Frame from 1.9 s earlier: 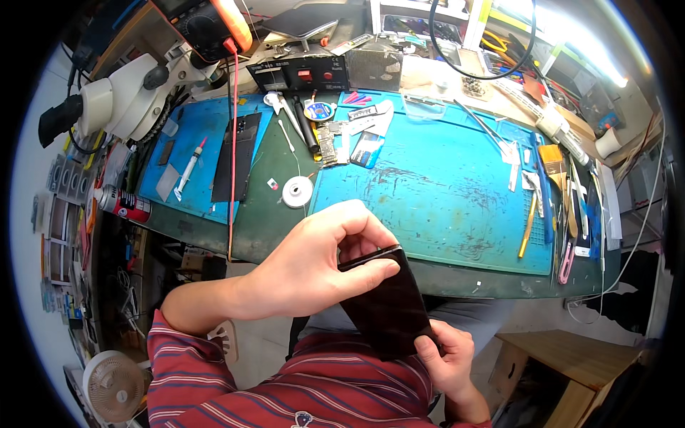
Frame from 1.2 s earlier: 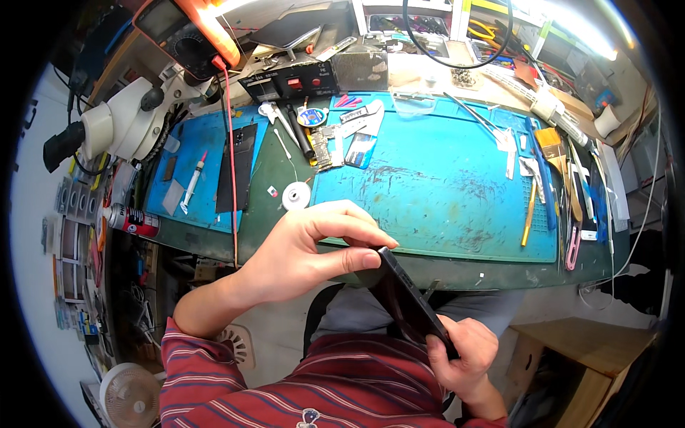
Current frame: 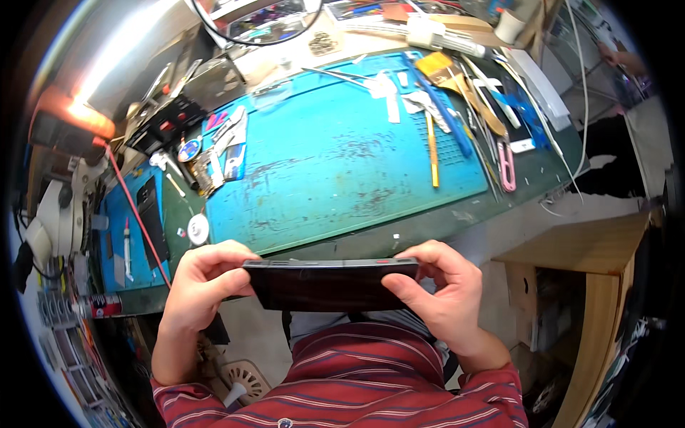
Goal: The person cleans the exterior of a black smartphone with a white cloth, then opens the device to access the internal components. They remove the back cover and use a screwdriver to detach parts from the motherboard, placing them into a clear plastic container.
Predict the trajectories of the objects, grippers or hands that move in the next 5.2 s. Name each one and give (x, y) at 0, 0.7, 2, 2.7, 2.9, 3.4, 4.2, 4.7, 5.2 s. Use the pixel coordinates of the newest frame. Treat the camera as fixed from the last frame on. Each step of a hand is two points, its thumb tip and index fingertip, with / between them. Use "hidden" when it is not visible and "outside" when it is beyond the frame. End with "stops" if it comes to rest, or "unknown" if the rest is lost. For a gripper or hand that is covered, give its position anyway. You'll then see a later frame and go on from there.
black smartphone: (330, 284) (330, 293) (338, 290) (342, 289) (337, 292) (331, 301) (347, 271) (361, 265) (357, 265)
left hand: (243, 274)/(252, 257) (237, 279)/(242, 262) (268, 287)/(277, 265) (271, 291)/(277, 274) (271, 289)/(277, 272) (285, 297)/(288, 269) (261, 269)/(272, 239) (274, 280)/(283, 248) (269, 268)/(283, 251)
right hand: (383, 280)/(397, 260) (379, 279)/(389, 256) (405, 274)/(416, 250) (411, 281)/(422, 259) (406, 288)/(412, 262) (393, 297)/(394, 285) (400, 300)/(395, 281) (399, 293)/(395, 275) (397, 293)/(394, 275)

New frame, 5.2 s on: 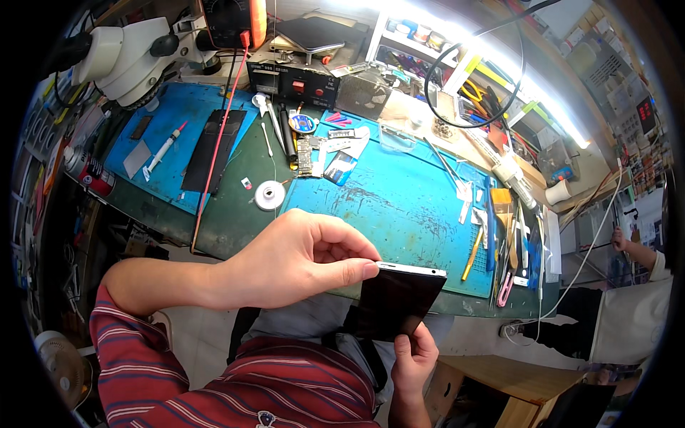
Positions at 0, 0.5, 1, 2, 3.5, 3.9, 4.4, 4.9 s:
black smartphone: (398, 301) (395, 303) (394, 276) (359, 297) (360, 295) (361, 299) (374, 304) (395, 310)
left hand: (367, 273)/(373, 264) (363, 277)/(369, 267) (321, 245)/(325, 243) (280, 328)/(283, 317) (285, 327)/(271, 325) (291, 331)/(289, 325) (300, 313)/(307, 300) (329, 305)/(338, 287)
right hand: (396, 335)/(398, 321) (394, 336)/(397, 322) (427, 321)/(452, 288) (403, 315)/(419, 273) (404, 312)/(424, 275) (411, 312)/(426, 279) (427, 314)/(439, 284) (436, 328)/(453, 301)

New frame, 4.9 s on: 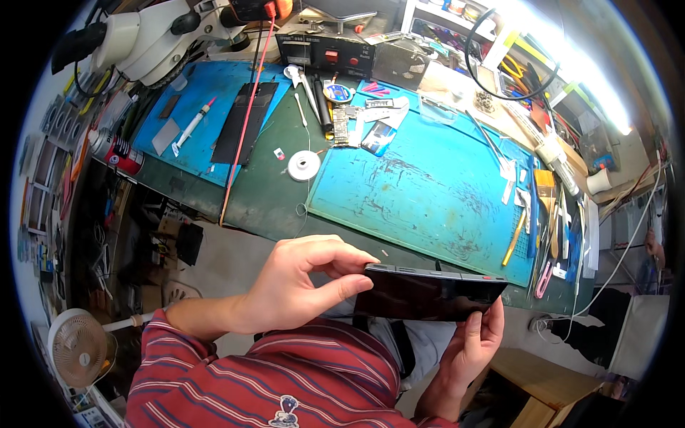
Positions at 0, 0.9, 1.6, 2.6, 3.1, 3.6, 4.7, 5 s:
black smartphone: (430, 293) (423, 295) (412, 289) (411, 281) (437, 267) (406, 269) (389, 283) (385, 271)
small white cleaning cloth: (523, 201) (523, 201) (523, 201) (523, 201) (523, 201) (523, 201) (438, 239) (443, 269)
left hand: (361, 284)/(372, 265) (364, 273)/(370, 258) (383, 271)/(395, 236) (382, 251)/(395, 203) (380, 222)/(389, 149) (433, 241)/(440, 205) (423, 266)/(434, 247) (416, 245)/(427, 224)
right hand: (470, 316)/(491, 288) (455, 325)/(475, 304) (415, 329)/(420, 308) (409, 328)/(413, 308) (427, 320)/(430, 298) (401, 325)/(400, 301) (463, 260)/(449, 242) (472, 280)/(464, 262)

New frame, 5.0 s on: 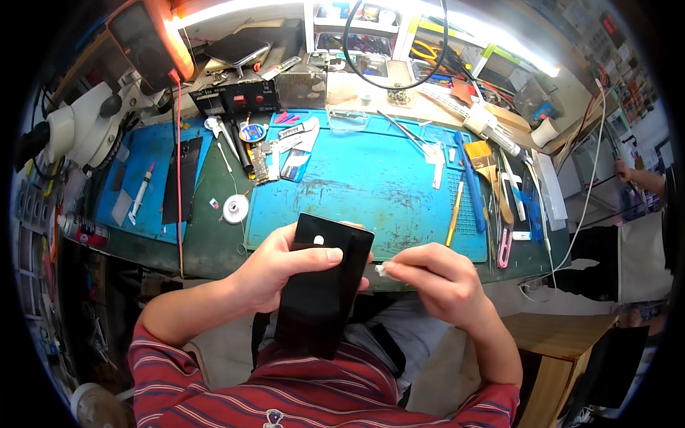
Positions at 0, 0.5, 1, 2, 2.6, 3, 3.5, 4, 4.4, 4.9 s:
black smartphone: (321, 287) (323, 294) (318, 283) (307, 212) (342, 217) (373, 224) (376, 220) (348, 212) (344, 246) (328, 224)
small white cleaning cloth: (382, 270) (369, 246) (360, 243) (335, 283) (383, 266) (383, 264) (384, 261) (451, 207) (374, 183) (413, 244)
left hand: (339, 257)/(355, 233) (338, 266)/(356, 241) (326, 242)/(343, 221) (271, 176)/(283, 156) (276, 203)/(270, 165) (371, 232)/(392, 202) (369, 227)/(387, 206) (360, 200)/(388, 159) (359, 223)/(377, 190) (341, 172)/(358, 164)
right hand: (415, 273)/(395, 259) (393, 261)/(385, 241) (366, 277)/(360, 252) (347, 273)/(335, 263) (398, 255)/(390, 247) (401, 259)/(388, 250) (402, 256)/(389, 247) (471, 205)/(471, 188) (404, 211)/(385, 193) (435, 240)/(420, 229)

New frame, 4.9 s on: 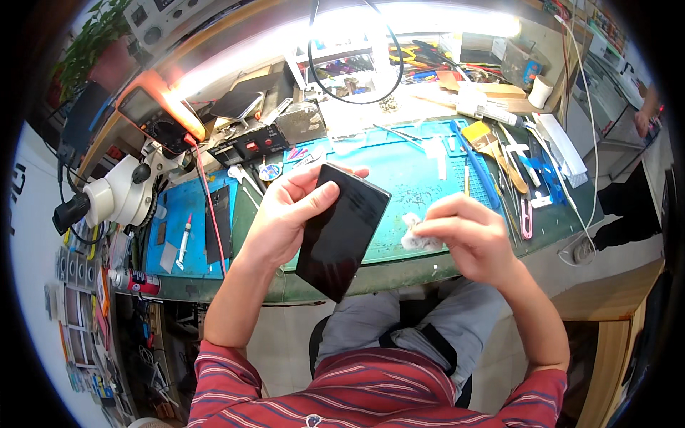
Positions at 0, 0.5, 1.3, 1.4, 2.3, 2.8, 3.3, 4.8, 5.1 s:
black smartphone: (340, 232) (355, 251) (337, 208) (336, 208) (333, 208) (380, 221) (407, 231) (403, 235) (400, 236)
small white cleaning cloth: (420, 233) (376, 198) (375, 297) (381, 295) (445, 206) stops
left hand: (338, 186)/(356, 176) (338, 190)/(351, 182) (302, 162)/(308, 160) (298, 162)/(305, 159) (280, 176)/(291, 168) (341, 186)/(353, 172) (394, 290)/(390, 265) (387, 285)/(388, 271) (398, 290)/(403, 268)
right hand: (443, 226)/(421, 218) (407, 221)/(389, 198) (401, 304)/(386, 297) (404, 302)/(389, 296) (469, 209)/(465, 181) (424, 204)/(362, 220) (459, 214)/(393, 215) (454, 223)/(390, 230) (449, 225)/(385, 237)

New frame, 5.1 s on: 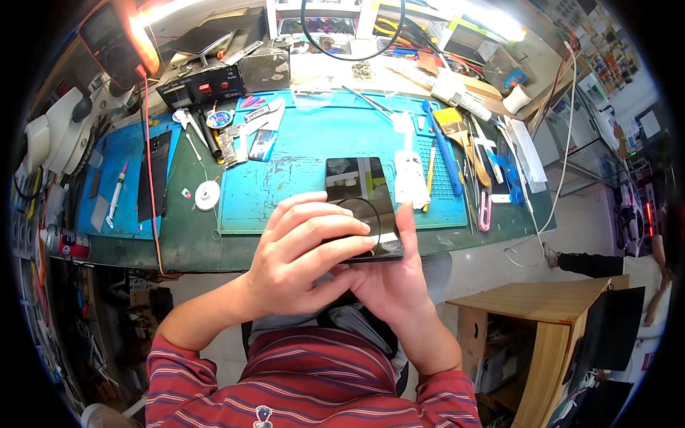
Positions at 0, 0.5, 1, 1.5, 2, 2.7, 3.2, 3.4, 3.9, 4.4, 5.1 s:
black smartphone: (362, 208) (356, 208) (356, 208) (356, 207) (364, 232) (369, 265) (368, 265) (353, 272) (339, 283) (338, 283) (304, 234)
left hand: (353, 268)/(365, 244) (356, 263)/(374, 253) (355, 266)/(374, 252) (350, 264)/(375, 252) (319, 251)/(264, 161) (338, 251)/(333, 204) (332, 248)/(335, 207) (330, 253)/(330, 203) (340, 256)/(337, 221) (341, 254)/(337, 220) (263, 177)/(266, 157)
right hand: (414, 204)/(345, 206) (407, 205)/(339, 207) (406, 206)/(339, 204) (407, 203)/(328, 203) (439, 247)/(335, 237) (442, 276)/(341, 256) (440, 278)/(337, 261) (428, 287)/(327, 275) (400, 296)/(315, 298) (401, 294)/(315, 295) (360, 289)/(338, 259)

